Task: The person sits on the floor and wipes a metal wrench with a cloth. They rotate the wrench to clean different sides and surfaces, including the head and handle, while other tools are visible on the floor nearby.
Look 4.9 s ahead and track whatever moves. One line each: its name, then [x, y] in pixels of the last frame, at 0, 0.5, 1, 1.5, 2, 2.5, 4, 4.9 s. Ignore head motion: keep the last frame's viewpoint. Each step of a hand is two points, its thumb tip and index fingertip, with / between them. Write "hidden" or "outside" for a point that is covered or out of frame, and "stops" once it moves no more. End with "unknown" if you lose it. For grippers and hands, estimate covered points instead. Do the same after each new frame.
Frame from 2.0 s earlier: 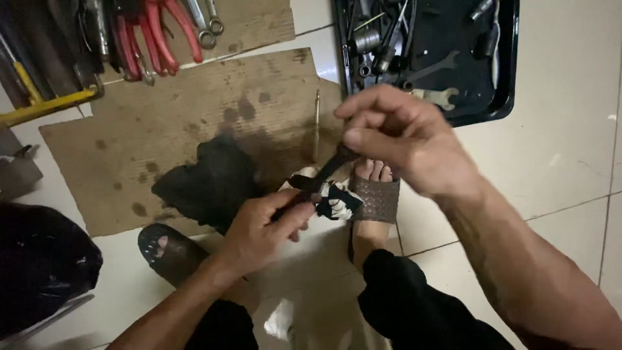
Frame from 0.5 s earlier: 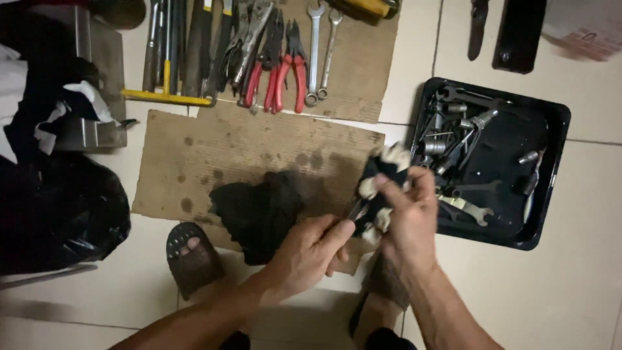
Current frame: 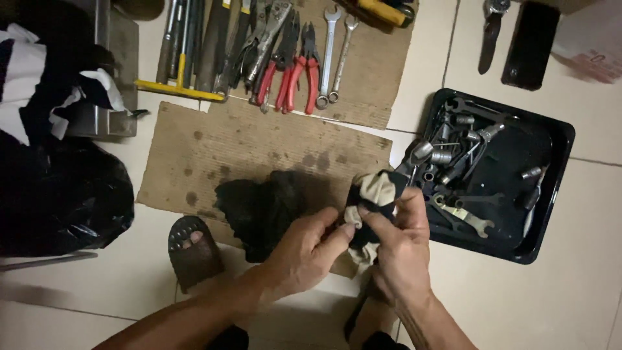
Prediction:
dark double-ended socket wrench: [381, 198] [366, 219] [363, 215] [371, 199] [359, 206] [350, 184] [323, 235] [334, 221]
black and cream striped cloth: [372, 214] [388, 205] [385, 203] [368, 218] [361, 220] [383, 206] [365, 246] [406, 220]
left hand: [352, 228]/[327, 242] [354, 239]/[349, 248] [331, 230]/[343, 250] [354, 217]/[370, 220] [348, 223]/[336, 272] [336, 228]/[328, 230] [325, 244]/[293, 246] [330, 237]/[337, 222]
right hand: [363, 211]/[385, 200] [386, 194]/[411, 188] [383, 188]/[399, 184] [356, 211]/[376, 198] [351, 215]/[362, 197] [379, 204]/[395, 181] [363, 256]/[388, 221] [405, 174]/[422, 196]

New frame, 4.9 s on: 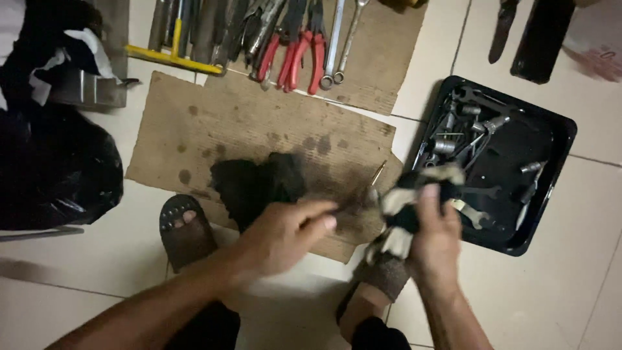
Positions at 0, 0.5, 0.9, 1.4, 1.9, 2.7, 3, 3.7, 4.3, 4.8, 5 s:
dark double-ended socket wrench: [337, 208] [345, 224] [349, 224] [336, 218] [343, 220] [338, 230] [341, 232] [319, 208] [329, 222] [332, 250] [333, 195]
black and cream striped cloth: [410, 210] [389, 216] [394, 219] [438, 204] [395, 210] [385, 213] [381, 228] [365, 224] [346, 236] [450, 192] [446, 208]
left hand: [333, 224]/[340, 209] [342, 224]/[353, 228] [343, 228]/[360, 241] [327, 223]/[341, 227] [336, 226]/[347, 220] [335, 237]/[345, 231] [334, 240]/[336, 223] [327, 205]/[325, 212] [325, 198]/[334, 184] [312, 255]/[322, 251] [316, 221]/[321, 211]
right hand: [415, 164]/[426, 187] [383, 208]/[385, 200] [391, 203]/[391, 198] [460, 180]/[444, 181] [412, 178]/[395, 190] [391, 197]/[390, 201] [369, 211]/[367, 203] [373, 212]/[364, 201] [337, 251]/[336, 214] [437, 177]/[453, 160] [466, 172]/[448, 186]

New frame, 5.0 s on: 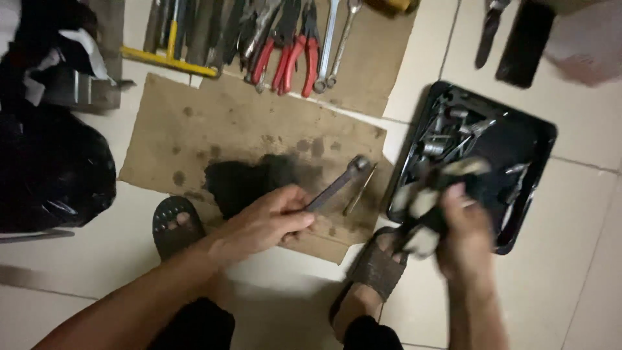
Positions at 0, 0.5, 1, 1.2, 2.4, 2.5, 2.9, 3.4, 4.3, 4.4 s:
dark double-ended socket wrench: [328, 192] [437, 264] outside outside hidden hidden hidden hidden hidden hidden
black and cream striped cloth: [435, 204] [488, 288] outside outside hidden hidden hidden hidden hidden hidden
left hand: [312, 218]/[316, 209] [408, 290]/[406, 263] outside outside unknown
right hand: [453, 170]/[437, 184] [494, 232]/[477, 247] unknown

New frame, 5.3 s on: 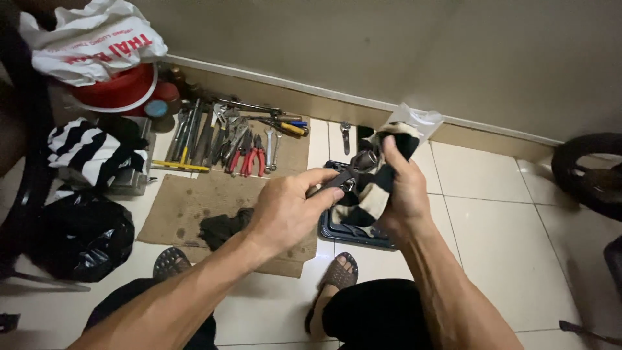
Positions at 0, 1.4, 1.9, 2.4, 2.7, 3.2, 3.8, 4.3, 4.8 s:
dark double-ended socket wrench: [335, 182] [328, 186] [315, 182] [315, 188] [325, 182] [328, 181] [310, 178] [307, 183] [325, 190]
black and cream striped cloth: [378, 173] [351, 194] [367, 171] [335, 178] [352, 178] [359, 180] [372, 168] [343, 183] [354, 186]
left hand: [336, 194]/[339, 177] [332, 194]/[344, 180] [325, 181]/[331, 167] [326, 191]/[335, 187] [335, 193]/[333, 186] [328, 191]/[326, 179] [319, 185]/[321, 156] [321, 190]/[327, 160] [330, 198]/[340, 174]
right hand: [384, 138]/[371, 151] [358, 151]/[345, 166] [393, 141]/[385, 130] [331, 180]/[331, 168] [344, 165]/[346, 178] [360, 166]/[356, 174] [381, 146]/[376, 135] [347, 152]/[340, 157] [347, 156]/[347, 162]

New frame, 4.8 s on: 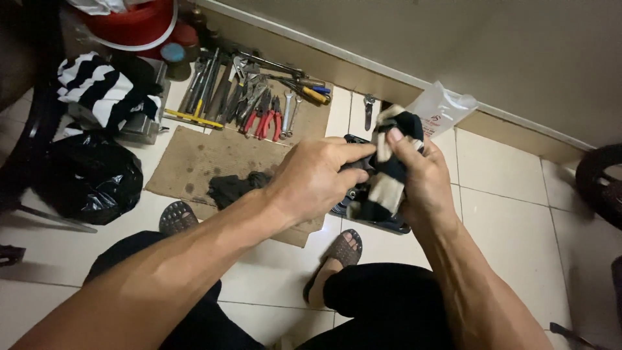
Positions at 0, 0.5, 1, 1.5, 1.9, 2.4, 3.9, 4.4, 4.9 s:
dark double-ended socket wrench: [358, 163] [360, 162] [358, 167] [359, 160] [351, 158] [351, 160] [351, 165] [371, 172] [348, 159]
black and cream striped cloth: [391, 163] [395, 164] [391, 167] [390, 160] [384, 159] [383, 163] [384, 163] [405, 160] [407, 154]
left hand: [363, 173]/[377, 148] [363, 168]/[378, 147] [361, 173]/[374, 159] [361, 166]/[370, 143] [355, 168]/[366, 141] [356, 172]/[368, 146] [352, 175]/[353, 164] [377, 179]/[374, 177] [354, 171]/[356, 165]
right hand: [389, 129]/[387, 135] [395, 139]/[392, 138] [381, 134]/[385, 144] [381, 137]/[384, 140] [370, 148]/[375, 139] [364, 153]/[373, 137] [360, 162]/[366, 156] [387, 150]/[394, 145] [394, 151]/[395, 143]

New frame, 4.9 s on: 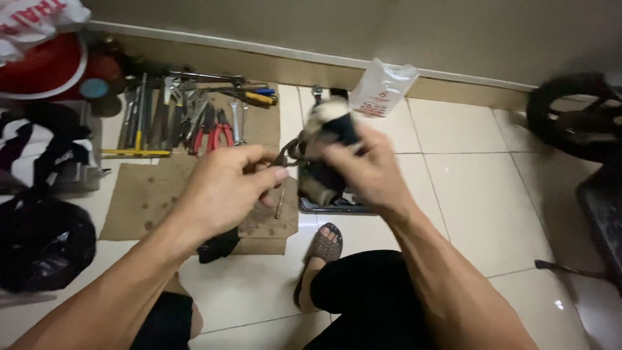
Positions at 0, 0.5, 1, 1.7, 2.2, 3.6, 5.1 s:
dark double-ended socket wrench: [274, 163] [285, 172] [225, 121] [266, 165] [284, 165] [277, 172] [279, 166]
black and cream striped cloth: [328, 146] [319, 159] [270, 175] [320, 166] [333, 156] [320, 177] [323, 174]
left hand: [282, 175]/[286, 167] [298, 185]/[300, 170] [241, 122]/[238, 124] [246, 158]/[243, 145] [272, 174]/[270, 178] [268, 187]/[264, 193] [280, 179]/[285, 173]
right hand: [314, 145]/[313, 137] [314, 116]/[312, 129] [260, 160]/[247, 176] [306, 180]/[326, 178] [319, 162]/[322, 139] [317, 169]/[313, 157] [332, 138]/[336, 143]

